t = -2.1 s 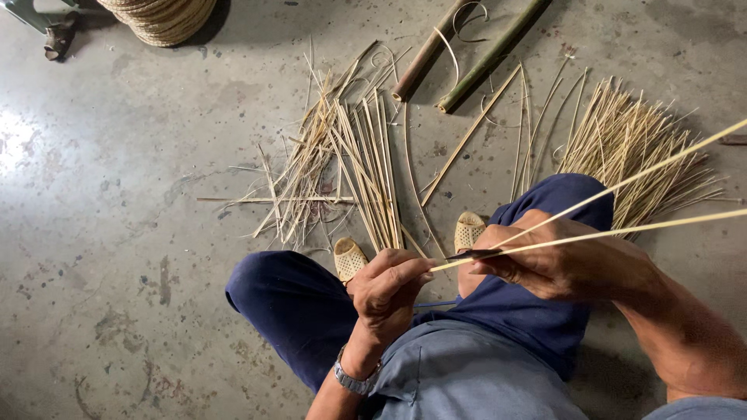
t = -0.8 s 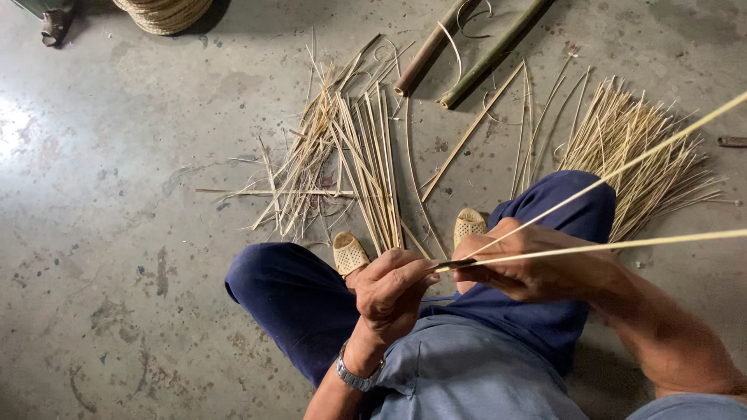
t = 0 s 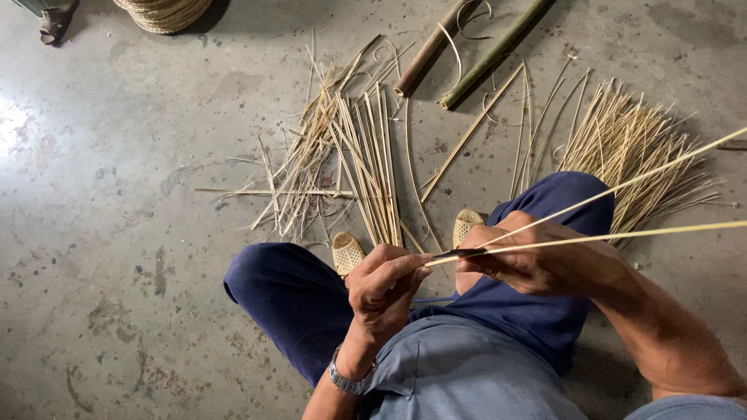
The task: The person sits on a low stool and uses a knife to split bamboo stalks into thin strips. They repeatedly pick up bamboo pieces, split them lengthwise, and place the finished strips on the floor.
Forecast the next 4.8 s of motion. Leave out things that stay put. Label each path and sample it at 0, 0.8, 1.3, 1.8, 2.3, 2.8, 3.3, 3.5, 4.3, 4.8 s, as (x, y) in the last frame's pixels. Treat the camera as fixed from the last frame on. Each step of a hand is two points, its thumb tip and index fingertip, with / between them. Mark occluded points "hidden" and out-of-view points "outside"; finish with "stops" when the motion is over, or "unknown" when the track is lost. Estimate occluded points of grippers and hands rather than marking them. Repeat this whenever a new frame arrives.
knife with wooden handle: (484, 254) (466, 253) (467, 251) (473, 245) (469, 247) (468, 246) (472, 259) (471, 266) (495, 277) (495, 256)
long bamboo strip: (589, 239) (594, 218) (595, 200) (590, 197) (589, 170) (590, 195) (588, 144) (538, 140) (446, 138) (373, 131)
thin bamboo sliver: (607, 191) (599, 152) (595, 133) (595, 127) (577, 118) (573, 124) (543, 116) (469, 137) (447, 123) (352, 118)
left hand: (429, 268)/(425, 257) (435, 258)/(432, 253) (432, 261)/(428, 255) (426, 264)/(423, 260) (430, 260)/(425, 242) (427, 258)/(424, 255) (429, 224)/(444, 201) (463, 227)/(475, 218) (440, 196)/(445, 195) (394, 155)/(400, 152)
right hand: (476, 274)/(450, 256) (448, 273)/(448, 263) (450, 270)/(448, 259) (452, 263)/(451, 258) (448, 261)/(447, 261) (444, 262)/(453, 260) (451, 273)/(448, 271) (458, 280)/(435, 272) (440, 304)/(433, 312) (469, 240)/(458, 245)

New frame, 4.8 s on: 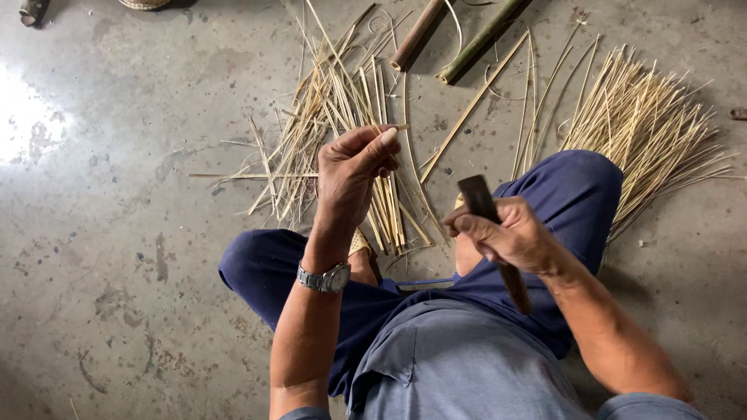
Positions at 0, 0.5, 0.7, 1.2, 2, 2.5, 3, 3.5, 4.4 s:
knife with wooden handle: (495, 243) (473, 254) (474, 254) (479, 261) (544, 265) (623, 299) (571, 300) (553, 271) (540, 248)
long bamboo strip: (364, 111) (361, 105) (392, 111) (354, 113) (506, 71) (638, 105) (433, 218) (493, 252) (405, 222)
thin bamboo sliver: (338, 99) (327, 76) (339, 117) (314, 95) (343, 63) (506, 96) (508, 118) stops
left hand: (386, 138)/(393, 134) (379, 146)/(393, 136) (372, 152)/(390, 142) (374, 165)/(384, 152) (408, 164)/(415, 153) (541, 164)/(524, 122) (530, 274)/(552, 251) (482, 252)/(490, 232) (482, 243)/(479, 215)
right hand: (468, 226)/(456, 231) (438, 244)/(434, 239) (438, 242)/(434, 239) (444, 244)/(439, 243) (523, 233)/(517, 227) (612, 263)/(605, 251) (541, 272)/(517, 266) (524, 268)/(506, 245) (501, 242)/(501, 238)

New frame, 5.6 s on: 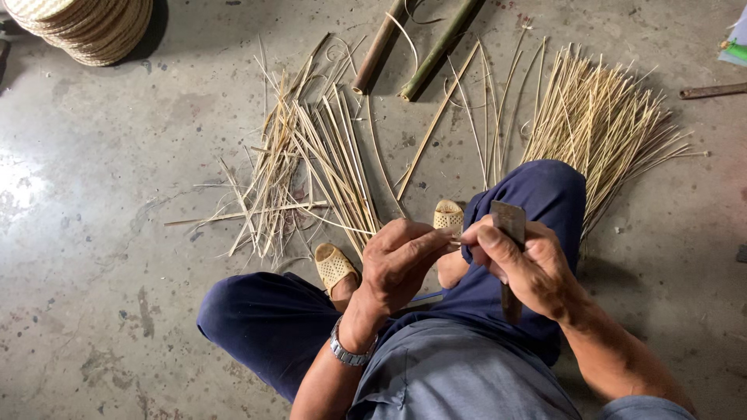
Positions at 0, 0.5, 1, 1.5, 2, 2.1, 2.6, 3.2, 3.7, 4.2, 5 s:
knife with wooden handle: (509, 259) (625, 189) (536, 215) (580, 194) (567, 216) (563, 223) (586, 197) (526, 232) (493, 232) (477, 239) (476, 221)
long bamboo strip: (373, 234) (440, 93) (501, 135) (463, 114) (389, 179) (390, 183) (375, 121) (495, 153) (558, 151) stops
left hand: (451, 250)/(448, 230) (401, 225)/(391, 196) (401, 282)/(398, 264) (427, 177)/(424, 151) (499, 191)/(517, 172) (496, 195)/(514, 176) (454, 181)/(468, 152) (402, 256)/(400, 243) (395, 229)/(391, 226) (401, 222)/(391, 217) (397, 226)/(395, 227)
right hand: (485, 234)/(468, 243) (597, 157)/(594, 161) (532, 188)/(532, 192) (559, 176)/(558, 179) (535, 196)/(518, 202) (534, 197)/(515, 206) (559, 177)/(548, 183) (520, 203)/(521, 211) (487, 255)/(489, 259) (463, 235)/(468, 227) (458, 201)/(459, 210)

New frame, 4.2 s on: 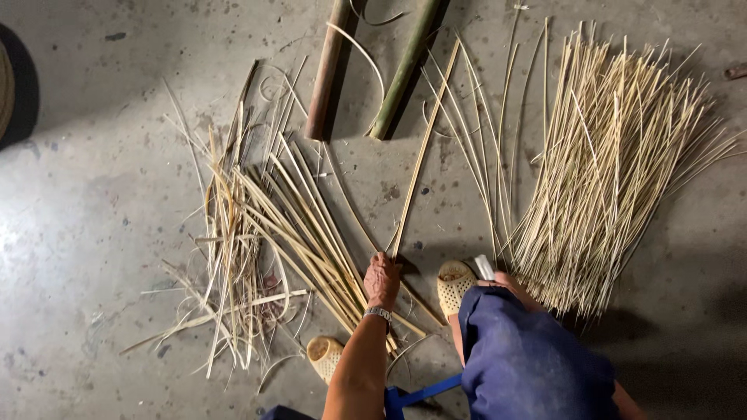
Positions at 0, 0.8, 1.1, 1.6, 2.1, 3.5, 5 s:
knife with wooden handle: (493, 280) (488, 258) (489, 262) outside outside outside outside
flat bamboo splint: (424, 149) (424, 148) (420, 166) outside outside outside outside
left hand: (399, 263)/(385, 258) (394, 274)/(393, 275) (381, 278)/(381, 278) outside outside outside outside
right hand: (476, 280)/(479, 261) (463, 235)/(465, 243) (471, 263)/(479, 260) (734, 341)/(713, 295) outside outside (512, 409)/(517, 409)

